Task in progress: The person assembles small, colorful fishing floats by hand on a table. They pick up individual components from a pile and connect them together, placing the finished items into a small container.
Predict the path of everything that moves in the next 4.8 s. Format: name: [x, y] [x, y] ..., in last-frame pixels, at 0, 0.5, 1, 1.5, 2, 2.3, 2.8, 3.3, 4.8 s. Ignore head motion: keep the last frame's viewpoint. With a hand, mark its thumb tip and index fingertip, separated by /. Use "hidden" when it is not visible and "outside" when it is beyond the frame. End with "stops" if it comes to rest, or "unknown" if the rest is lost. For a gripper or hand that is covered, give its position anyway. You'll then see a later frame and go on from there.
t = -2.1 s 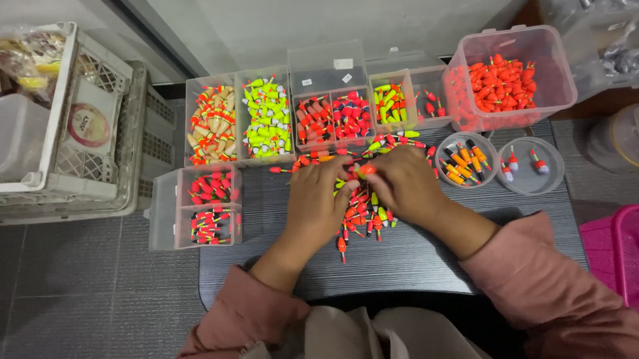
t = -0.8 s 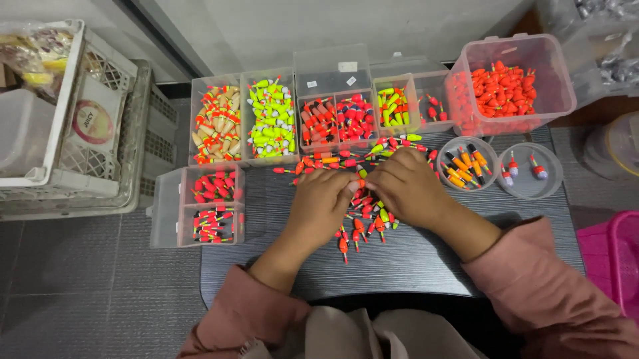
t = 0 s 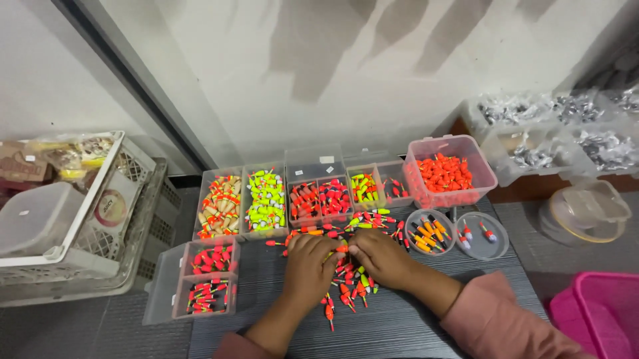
left hand: [342, 252]/[341, 246] [341, 253]/[344, 246] [346, 255]/[344, 250] [350, 258]/[345, 254] [348, 256]/[344, 258] [351, 259]/[344, 255] [354, 261]/[344, 258] [353, 260]/[347, 257] [324, 238]/[318, 222]
right hand: [351, 248]/[352, 253] [350, 247]/[351, 254] [352, 248]/[353, 254] [351, 250]/[352, 256] [351, 251]/[354, 257] [352, 251]/[354, 256] [351, 253]/[355, 259] [353, 252]/[355, 257] [368, 241]/[370, 235]

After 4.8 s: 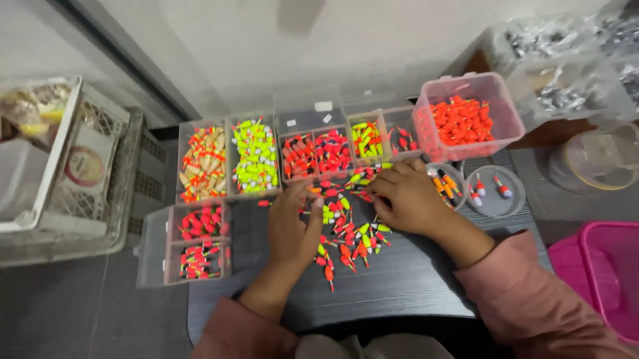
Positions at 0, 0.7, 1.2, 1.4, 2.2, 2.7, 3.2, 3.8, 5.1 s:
left hand: [321, 200]/[314, 182] [322, 201]/[321, 186] [333, 209]/[336, 196] [343, 216]/[342, 213] [346, 221]/[345, 212] [343, 217]/[344, 206] [344, 217]/[344, 206] [346, 220]/[346, 205] [341, 215]/[342, 207]
right hand: [371, 199]/[373, 192] [337, 264]/[341, 245] [346, 221]/[337, 214] [345, 222]/[342, 213] [353, 210]/[359, 216] [354, 206]/[360, 216] stops

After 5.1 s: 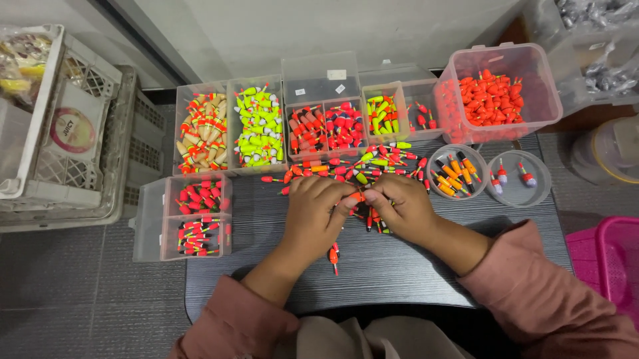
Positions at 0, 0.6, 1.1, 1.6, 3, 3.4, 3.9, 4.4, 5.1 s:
left hand: [355, 200]/[356, 191] [341, 188]/[341, 171] [326, 182]/[329, 165] [335, 185]/[341, 172] [352, 201]/[356, 197] stops
right hand: [368, 188]/[373, 203] [500, 105]/[516, 93] [380, 219]/[384, 212] [368, 214]/[371, 200] [362, 203]/[363, 185] [365, 200]/[365, 191] stops

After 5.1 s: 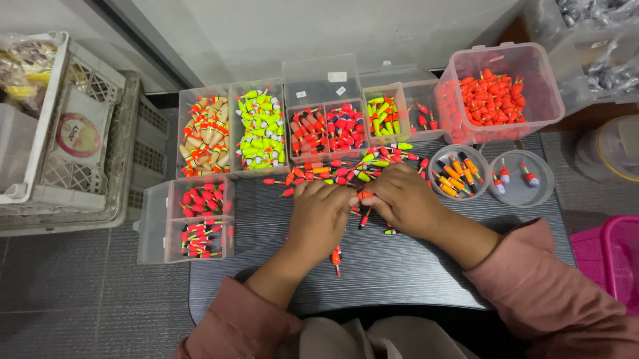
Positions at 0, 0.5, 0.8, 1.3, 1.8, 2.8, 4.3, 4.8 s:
pile of multicolored fishing floats: [360, 178] [360, 178] [360, 178] [360, 178] [360, 178] [355, 191] [346, 197] [350, 189]
left hand: [355, 201]/[355, 199] [355, 199]/[354, 203] [352, 198]/[353, 203] [351, 197]/[352, 204] [358, 202]/[356, 202] [394, 290]/[407, 261] [337, 228]/[301, 193] [339, 206]/[311, 178]
right hand: [364, 201]/[365, 191] [363, 202]/[363, 191] [363, 201]/[360, 186] [361, 202]/[360, 187] [367, 202]/[369, 198] [430, 157]/[440, 138] [364, 178]/[377, 161] [364, 197]/[371, 180]

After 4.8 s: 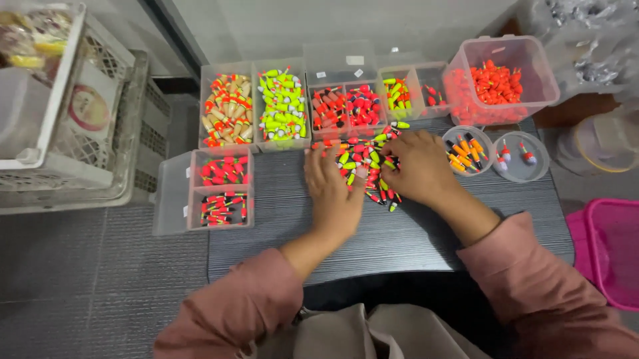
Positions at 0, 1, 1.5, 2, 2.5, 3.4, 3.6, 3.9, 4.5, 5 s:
pile of multicolored fishing floats: [366, 164] [353, 176] [373, 160] stops
left hand: [363, 173]/[337, 146] [302, 154]/[311, 147] [369, 175]/[360, 182] [387, 175]/[374, 170] [385, 185]/[376, 176] [379, 179]/[373, 172] stops
right hand: [382, 169]/[388, 154] [334, 163]/[334, 156] [375, 184]/[370, 176] [386, 174]/[377, 179] [389, 177]/[381, 185] [389, 174]/[382, 183] [389, 175]/[382, 182] [389, 176]/[384, 184] [387, 175]/[382, 183] [383, 177]/[379, 183]

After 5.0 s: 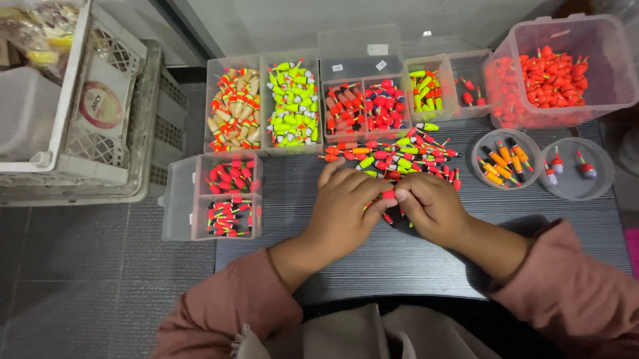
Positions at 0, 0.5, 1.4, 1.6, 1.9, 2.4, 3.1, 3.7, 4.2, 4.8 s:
left hand: [393, 202]/[390, 188] [238, 179]/[219, 165] [377, 192]/[371, 193] [382, 197]/[376, 185] stops
right hand: [400, 192]/[395, 197] [389, 162]/[393, 150] [384, 195]/[380, 191] [386, 189]/[385, 195] [392, 188]/[390, 192] [394, 186]/[392, 195] [395, 186]/[391, 193] [394, 188]/[393, 195] stops

